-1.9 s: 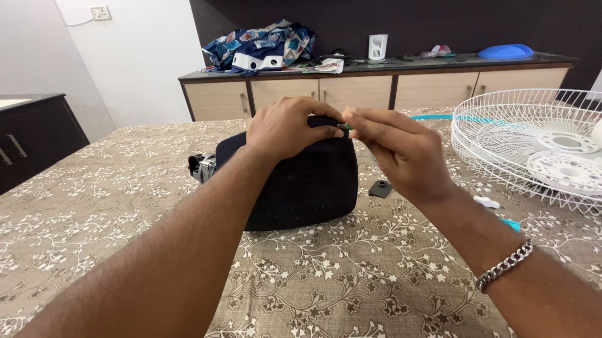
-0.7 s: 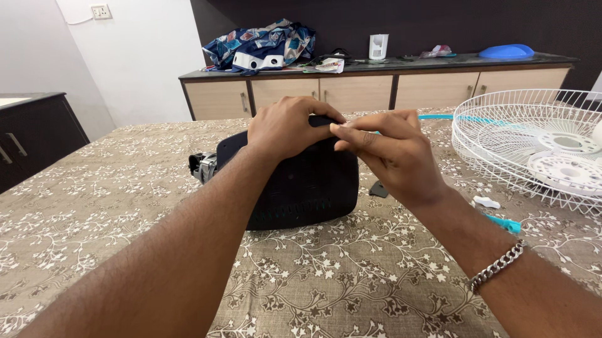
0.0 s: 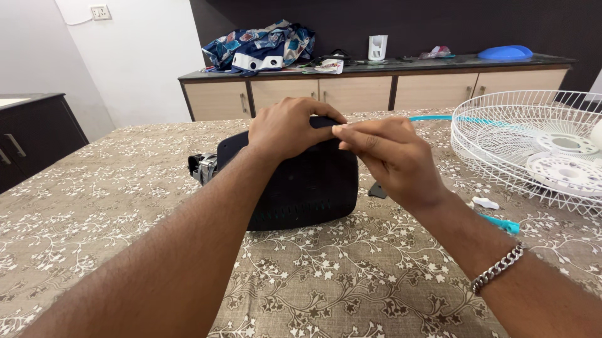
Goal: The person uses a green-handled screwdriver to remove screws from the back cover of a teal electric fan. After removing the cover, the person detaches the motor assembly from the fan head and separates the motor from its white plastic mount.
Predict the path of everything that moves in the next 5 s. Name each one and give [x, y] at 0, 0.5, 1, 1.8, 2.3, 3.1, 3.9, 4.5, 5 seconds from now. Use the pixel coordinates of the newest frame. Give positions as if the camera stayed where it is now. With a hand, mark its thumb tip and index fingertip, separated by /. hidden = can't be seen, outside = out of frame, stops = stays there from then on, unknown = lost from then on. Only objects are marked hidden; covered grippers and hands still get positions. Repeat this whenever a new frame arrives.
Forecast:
green-handled screwdriver: hidden hidden [360, 134] [354, 130] [361, 134] [350, 126] [375, 126] [362, 137] [349, 129]
right hand: [347, 153]/[336, 136] [347, 149]/[345, 135] [350, 144]/[361, 130] [358, 141]/[357, 130] [356, 144]/[362, 132] [355, 142]/[352, 130] [368, 136]/[381, 123] [360, 142]/[360, 135] [354, 132]/[369, 139]

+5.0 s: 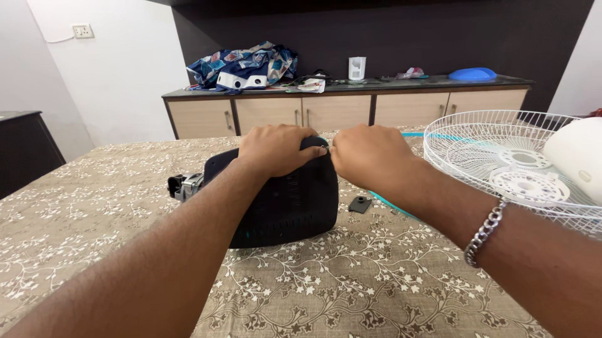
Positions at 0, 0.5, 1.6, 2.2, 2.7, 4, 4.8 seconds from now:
green-handled screwdriver: [330, 148] [330, 152] [326, 148] [323, 147] [334, 151] [363, 116] [365, 132]
right hand: [334, 151]/[349, 157] [334, 157]/[342, 152] [337, 149]/[345, 167] [330, 151]/[348, 163] [330, 159]/[343, 159] [373, 108]/[350, 101] [349, 126]/[349, 133]

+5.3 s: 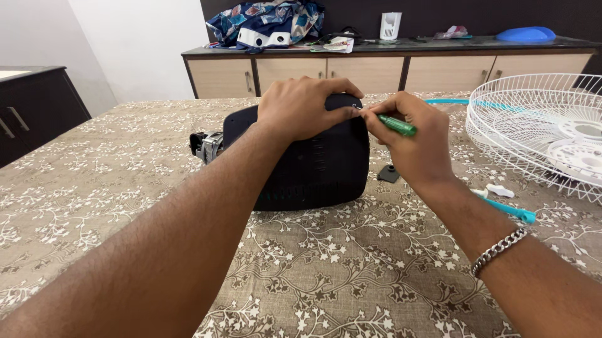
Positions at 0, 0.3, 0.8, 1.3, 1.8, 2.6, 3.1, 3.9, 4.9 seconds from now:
green-handled screwdriver: [390, 122] [392, 116] [393, 97] [374, 103] [382, 107] [365, 101] [379, 102] [399, 103] [418, 180]
left hand: [360, 116]/[354, 96] [363, 115]/[358, 99] [358, 113]/[349, 103] [358, 114]/[349, 103] [357, 114]/[349, 102] [357, 115]/[351, 96] [353, 112]/[349, 91] [357, 114]/[352, 92] [332, 94]/[320, 67]
right hand: [365, 115]/[373, 116] [364, 105]/[376, 112] [364, 98]/[398, 73] [385, 107]/[374, 85] [379, 114]/[383, 101] [374, 108]/[375, 93] [370, 125]/[363, 116] [377, 107]/[380, 97] [412, 194]/[410, 189]

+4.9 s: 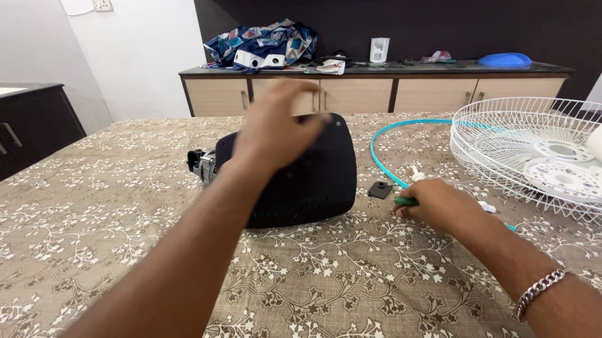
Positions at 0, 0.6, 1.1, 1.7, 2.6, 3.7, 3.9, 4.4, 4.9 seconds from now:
green-handled screwdriver: [406, 201] [397, 169] [299, 139] [269, 140] [301, 152] [283, 145] stops
small silver screw: [339, 124] [350, 131] [347, 124] [345, 122] [352, 122] stops
small silver screw: hidden hidden [274, 145] [246, 149] [245, 145] [256, 149] stops
left hand: [324, 121]/[313, 97] [230, 153]/[234, 133] [243, 162]/[242, 139] [244, 166]/[240, 142] [245, 156]/[221, 132] [256, 148]/[253, 140] [254, 149]/[257, 138] stops
right hand: [402, 214]/[399, 210] [380, 180]/[380, 180] [280, 147]/[274, 145] [252, 147]/[248, 148] [301, 122]/[283, 136] [273, 154]/[280, 139] [274, 153]/[280, 138] [274, 151]/[279, 135] [274, 153]/[278, 140]

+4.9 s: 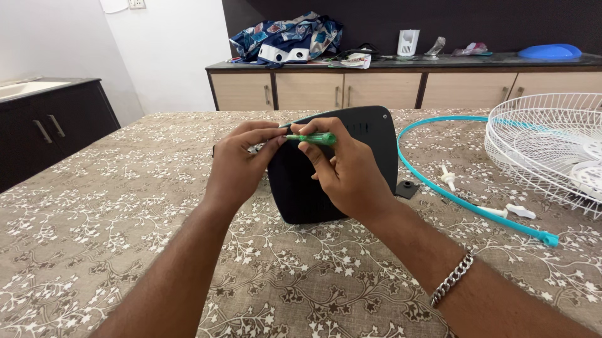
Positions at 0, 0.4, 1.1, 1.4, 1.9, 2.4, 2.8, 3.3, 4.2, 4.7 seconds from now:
green-handled screwdriver: [313, 138] [317, 137] [314, 140] [308, 145] [294, 154] [296, 150] [299, 147] [293, 135] [286, 129] [288, 138]
left hand: [284, 139]/[286, 129] [283, 142]/[281, 134] [284, 141]/[279, 119] [281, 143]/[273, 124] [278, 139]/[278, 134] [281, 139]/[276, 132] [279, 140]/[277, 134] [283, 146]/[275, 126] [291, 152]/[277, 119] [278, 138]/[276, 128]
right hand: [304, 146]/[307, 132] [305, 145]/[311, 130] [305, 148]/[299, 131] [307, 151]/[295, 137] [301, 158]/[282, 147] [288, 154]/[291, 143] [289, 153]/[295, 143] [287, 140]/[295, 127] [289, 135]/[311, 118] [270, 134]/[292, 123]

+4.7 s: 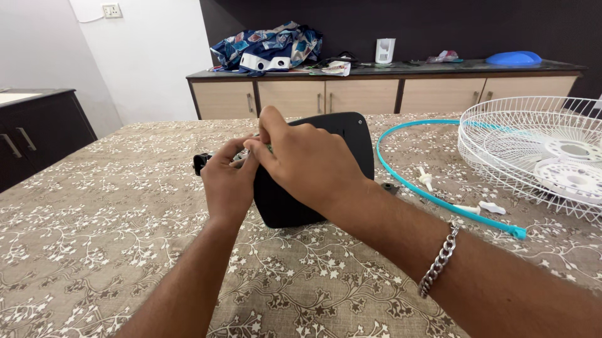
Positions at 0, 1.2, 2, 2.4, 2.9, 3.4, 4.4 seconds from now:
green-handled screwdriver: [266, 147] [265, 154] hidden hidden hidden hidden [251, 160]
left hand: [258, 147]/[256, 137] [255, 153]/[252, 136] [255, 154]/[249, 142] [258, 153]/[252, 144] [255, 160]/[252, 140] [257, 154]/[251, 146] [251, 161]/[251, 142]
right hand: [249, 144]/[270, 133] [260, 167]/[237, 156] [265, 157]/[244, 133] [261, 151]/[252, 136] [258, 169]/[245, 161] [266, 162]/[246, 134] [244, 167]/[257, 152]

